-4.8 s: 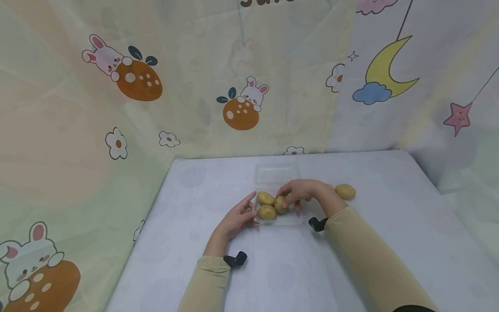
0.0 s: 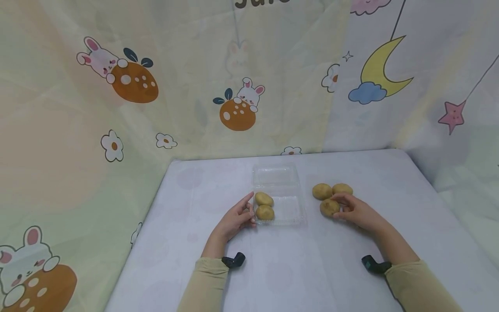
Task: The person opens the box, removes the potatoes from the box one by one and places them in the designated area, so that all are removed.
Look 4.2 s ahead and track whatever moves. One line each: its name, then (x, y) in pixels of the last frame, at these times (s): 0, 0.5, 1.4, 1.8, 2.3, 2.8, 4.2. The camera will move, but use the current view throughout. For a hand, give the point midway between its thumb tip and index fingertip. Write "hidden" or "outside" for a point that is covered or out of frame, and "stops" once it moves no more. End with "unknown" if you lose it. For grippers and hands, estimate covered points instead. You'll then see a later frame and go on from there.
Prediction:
right hand: (336, 208) (336, 208) (336, 206) (335, 206) (335, 207) (335, 206) (314, 194)

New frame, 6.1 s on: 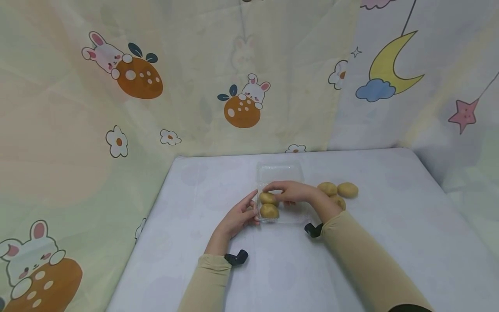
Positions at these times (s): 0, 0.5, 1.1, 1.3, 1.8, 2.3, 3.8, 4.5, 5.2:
oval yellow potato: (268, 198) (270, 198) (270, 198) (270, 198) (270, 198) (271, 198) (317, 187) (354, 194) (361, 202)
right hand: (269, 197) (269, 200) (269, 199) (269, 199) (269, 199) (269, 199) (316, 187) (355, 193) (364, 202)

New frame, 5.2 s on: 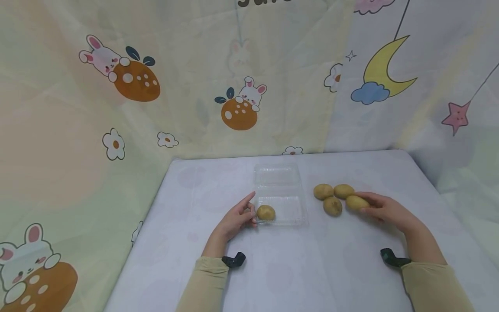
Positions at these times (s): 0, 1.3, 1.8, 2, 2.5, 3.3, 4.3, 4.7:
right hand: (360, 203) (360, 206) (360, 205) (361, 205) (361, 205) (362, 203) (364, 196) (348, 192)

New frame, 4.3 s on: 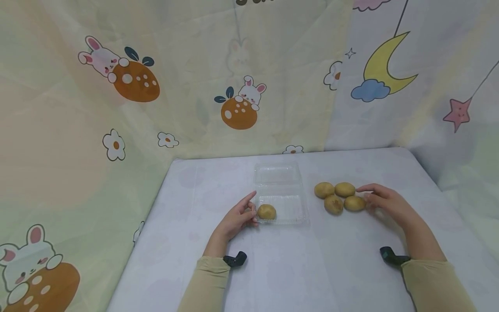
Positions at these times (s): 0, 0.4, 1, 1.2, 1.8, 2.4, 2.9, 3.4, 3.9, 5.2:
round yellow potato: (267, 212) (267, 212) (267, 212) (267, 212) (267, 212) (267, 212) (266, 212) (266, 211) (268, 211) (320, 188)
right hand: (365, 194) (348, 190) (308, 191) (296, 193) (276, 198) (267, 206) (266, 211) (266, 211) (267, 210) (321, 187)

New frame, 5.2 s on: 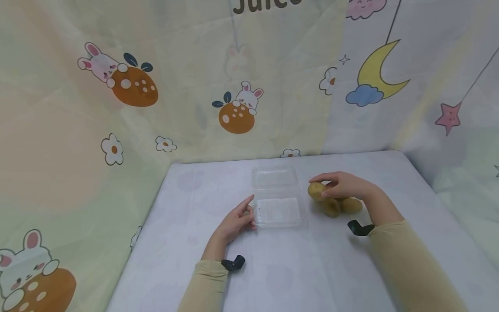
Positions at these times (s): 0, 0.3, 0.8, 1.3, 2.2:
round yellow potato: (317, 191) (336, 190) (357, 190) (362, 192) (362, 193)
right hand: (318, 190) (337, 188) (358, 187) (364, 189) (365, 191)

